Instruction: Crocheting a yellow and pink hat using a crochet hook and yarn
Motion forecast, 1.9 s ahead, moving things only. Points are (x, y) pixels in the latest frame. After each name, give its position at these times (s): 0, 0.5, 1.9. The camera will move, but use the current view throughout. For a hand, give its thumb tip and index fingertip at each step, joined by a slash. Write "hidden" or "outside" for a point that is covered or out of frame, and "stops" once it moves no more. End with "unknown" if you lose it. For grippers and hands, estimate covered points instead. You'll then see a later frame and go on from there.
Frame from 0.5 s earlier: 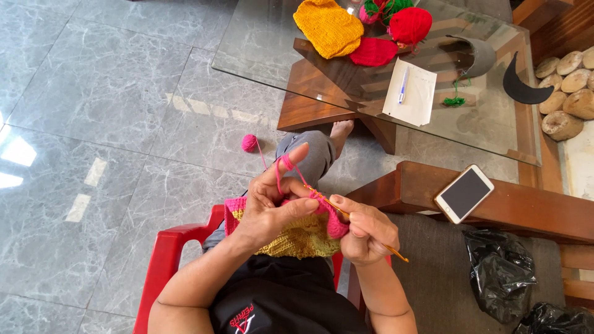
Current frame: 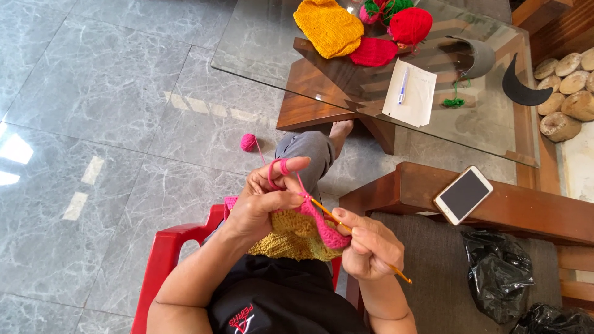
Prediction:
orange crochet hook: (359, 238) (364, 229) (325, 181)
left hand: (304, 203)/(306, 158) (299, 200)/(307, 166) (302, 193)/(301, 183)
right hand: (358, 251)/(355, 236) (369, 238)/(361, 226) (319, 224)/(322, 198)

